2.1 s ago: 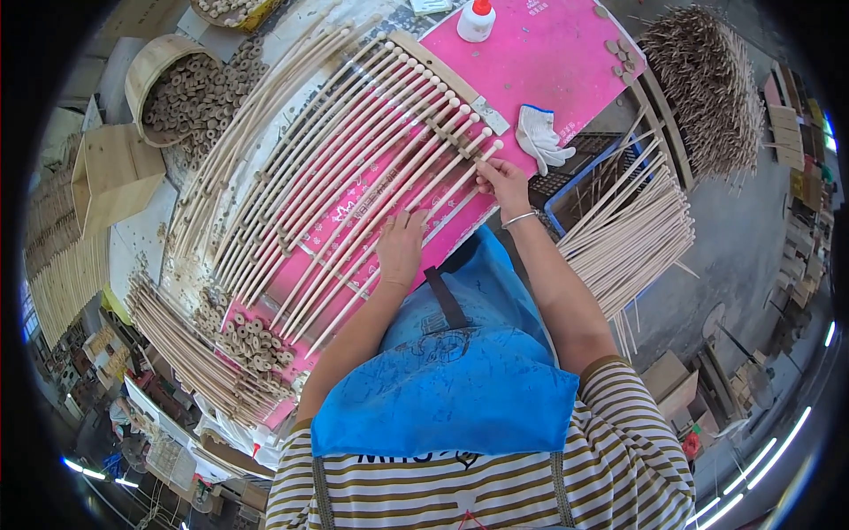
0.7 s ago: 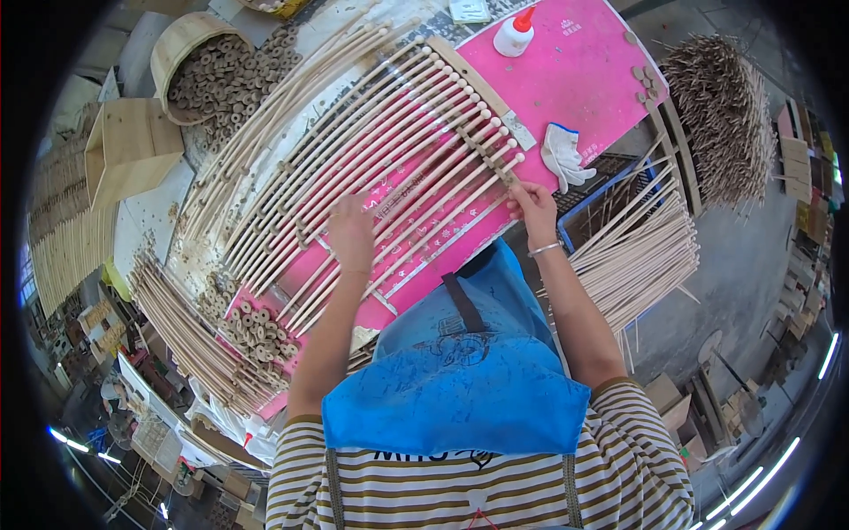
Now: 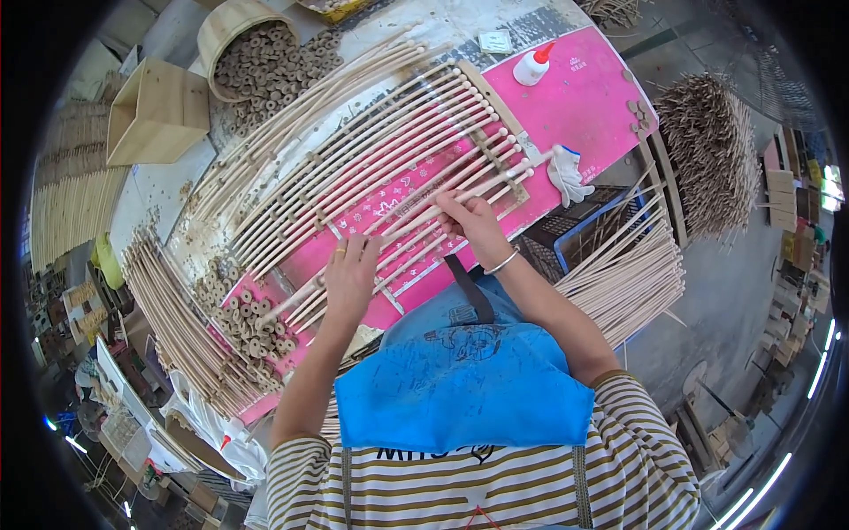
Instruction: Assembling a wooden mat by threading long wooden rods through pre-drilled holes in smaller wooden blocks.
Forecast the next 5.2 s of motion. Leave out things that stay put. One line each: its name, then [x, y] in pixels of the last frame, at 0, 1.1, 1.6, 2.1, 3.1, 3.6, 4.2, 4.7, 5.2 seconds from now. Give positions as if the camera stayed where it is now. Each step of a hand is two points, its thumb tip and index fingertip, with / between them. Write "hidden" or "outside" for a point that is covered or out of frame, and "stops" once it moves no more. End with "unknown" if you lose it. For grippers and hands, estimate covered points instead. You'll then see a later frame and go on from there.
ball-tipped wooden rod: [405, 228] [389, 256] [386, 274] [399, 275] [415, 235] [419, 228] stops
ball-tipped wooden rod: [395, 226] [395, 226] [395, 226] [395, 226] [395, 225] [396, 220] [399, 218] [403, 217] [410, 213]
ball-tipped wooden rod: [406, 237] [406, 237] [406, 237] [406, 237] [403, 232] [405, 226] [407, 224] [411, 223] [416, 221]
left hand: [367, 254]/[372, 238] [389, 268]/[377, 223] [383, 288]/[390, 269] [394, 286]/[398, 267] [423, 223]/[431, 204] [422, 225]/[431, 207] [425, 222]/[433, 206] [425, 223]/[434, 206] [401, 215]/[407, 191]
right hand: [445, 197]/[436, 205] [394, 251]/[386, 245] [444, 198]/[436, 198] [470, 214]/[458, 208] [511, 212]/[504, 206] [504, 182]/[498, 184] [499, 174]/[496, 181] [506, 178]/[503, 184] [513, 201]/[508, 201]

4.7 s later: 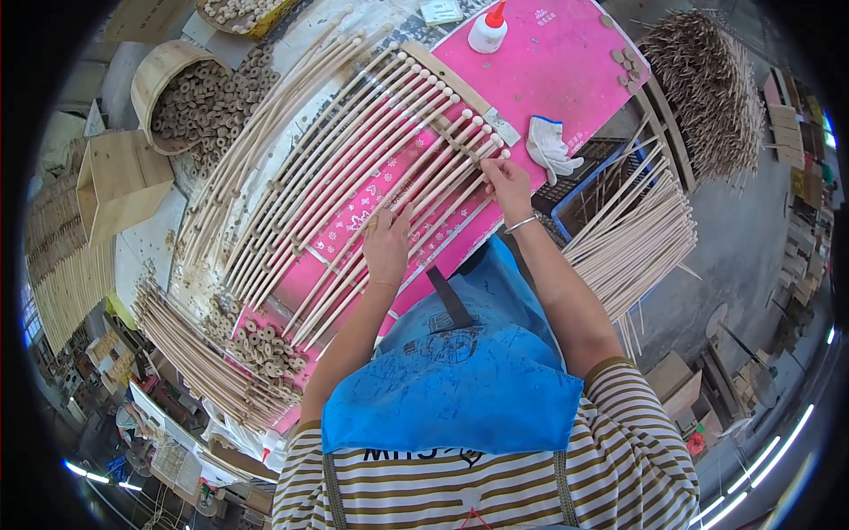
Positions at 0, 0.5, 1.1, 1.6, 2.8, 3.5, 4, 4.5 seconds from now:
ball-tipped wooden rod: hidden hidden hidden [346, 191] [346, 191] [361, 231] [379, 240] [362, 263]
left hand: [404, 225]/[409, 205] [377, 224]/[377, 198] [404, 229]/[404, 211] [401, 231]/[406, 211] [365, 217]/[363, 197] [344, 243]/[345, 230] [325, 312]/[320, 298] [361, 270]/[359, 262]
right hand: [483, 161]/[481, 167] [494, 186]/[489, 186] [490, 165]/[485, 167] [484, 155]/[481, 160] [501, 180]/[496, 179] [424, 190]/[414, 192] [440, 165]/[429, 179] [362, 258]/[357, 254]

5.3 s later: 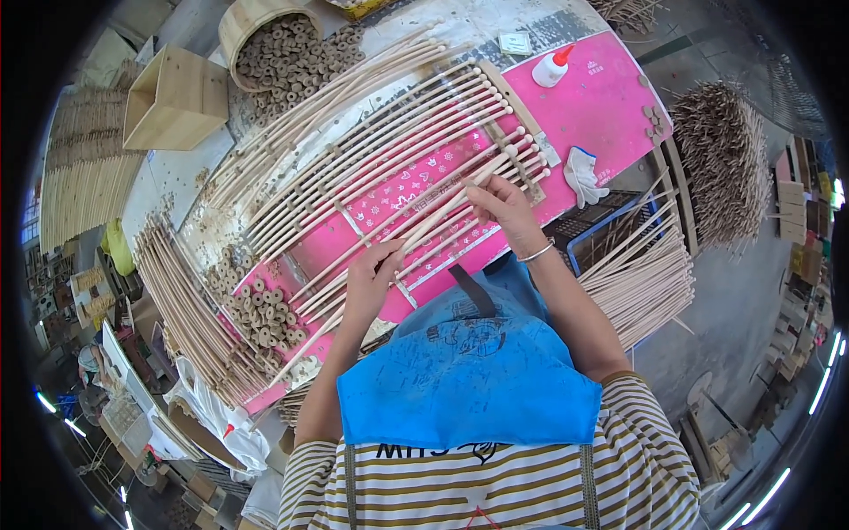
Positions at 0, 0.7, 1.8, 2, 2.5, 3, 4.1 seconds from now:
ball-tipped wooden rod: [402, 246] [409, 237] [443, 219] stops
left hand: [399, 253]/[401, 242] [411, 235]/[412, 224] [430, 182]/[430, 173] [429, 185]/[431, 170] [424, 186]/[432, 172] [419, 187]/[430, 174] [391, 181]/[394, 170]
right hand: [471, 190]/[469, 195] [492, 181]/[487, 187] [516, 185]/[510, 184] [514, 187]/[507, 185] [496, 143]/[488, 128] [493, 144]/[487, 136] [504, 194]/[502, 184]

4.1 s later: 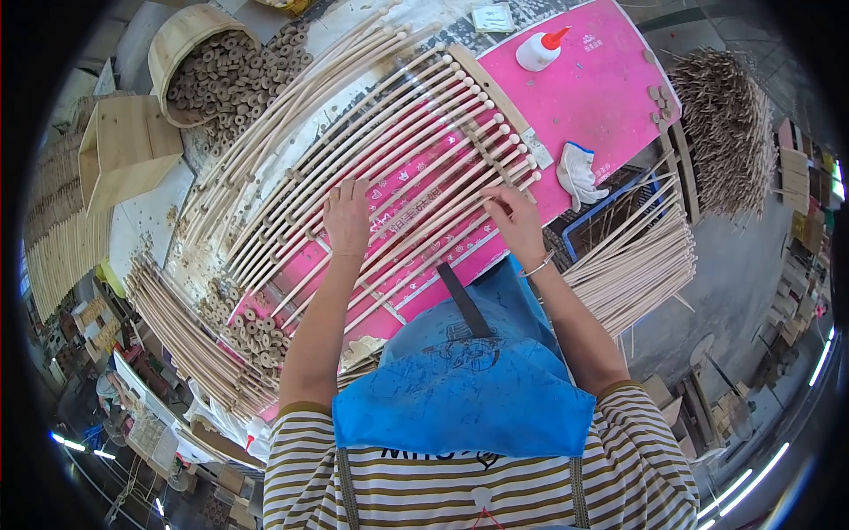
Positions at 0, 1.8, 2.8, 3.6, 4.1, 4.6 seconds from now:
ball-tipped wooden rod: [361, 184] [370, 281] [371, 258] [361, 217] [370, 185] [368, 178]
left hand: [362, 196]/[363, 185] [369, 282]/[360, 248] [373, 259]/[376, 240] [368, 215]/[371, 201] [390, 181]/[395, 169] [388, 179]/[393, 168]
right hand: [487, 204]/[485, 192] [419, 203]/[416, 213] [457, 167]/[447, 179] [490, 150]/[476, 141] [499, 161]/[486, 152] [470, 130]/[462, 115]

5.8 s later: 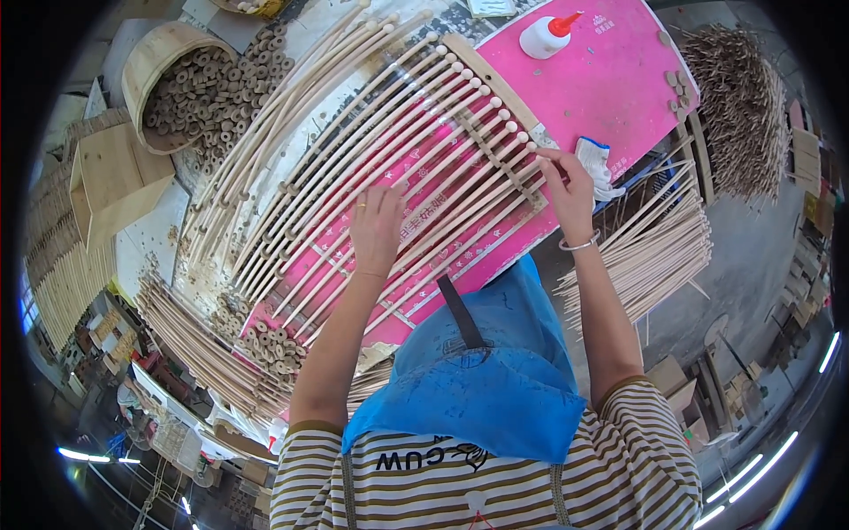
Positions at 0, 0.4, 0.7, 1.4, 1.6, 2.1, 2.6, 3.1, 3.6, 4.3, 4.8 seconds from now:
ball-tipped wooden rod: [403, 211] [398, 207] [396, 201] [390, 199] [390, 199] [390, 199] [390, 199] [390, 199] [390, 199] [384, 195] [388, 202]
ball-tipped wooden rod: [418, 228] [418, 228] [418, 228] [410, 224] [407, 222] [402, 213] [402, 212] stops
left hand: [400, 201]/[399, 186] [414, 214]/[417, 199] [410, 208]/[418, 193] [424, 224]/[426, 206] [420, 224]/[425, 207] [420, 225]/[429, 205] [424, 229]/[433, 208] [420, 223]/[429, 203] [418, 224]/[426, 203] [408, 212]/[420, 191] [408, 214]/[419, 193]
right hand: [543, 161]/[541, 149] [542, 180]/[539, 169] [539, 185]/[536, 174] [531, 187]/[526, 176] [531, 188]/[526, 178] [519, 175]/[515, 163] [514, 177]/[514, 168] [513, 173]/[510, 164] [498, 167]/[494, 152] [492, 149]/[485, 137] [501, 152]/[495, 138]

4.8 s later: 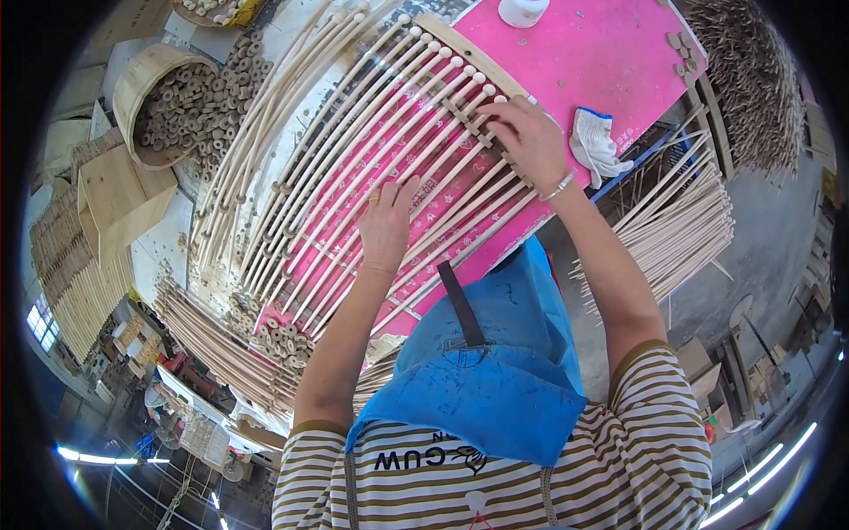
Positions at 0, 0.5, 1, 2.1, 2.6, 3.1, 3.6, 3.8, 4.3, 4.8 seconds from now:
left hand: [404, 202]/[414, 179] [427, 235]/[428, 214] [423, 221]/[424, 199] [431, 225]/[435, 208] [437, 235]/[440, 215] [433, 232]/[439, 213] [436, 229]/[440, 210] [438, 224]/[438, 204] [432, 212]/[437, 195] [431, 212]/[439, 194]
right hand: [493, 130]/[486, 115] [565, 169]/[563, 161] [555, 168]/[551, 160] [551, 179]/[546, 170] [553, 187]/[550, 179] [552, 188]/[549, 180] [551, 187]/[548, 179] [552, 186]/[549, 179] [551, 185]/[548, 178] [533, 171]/[530, 158]

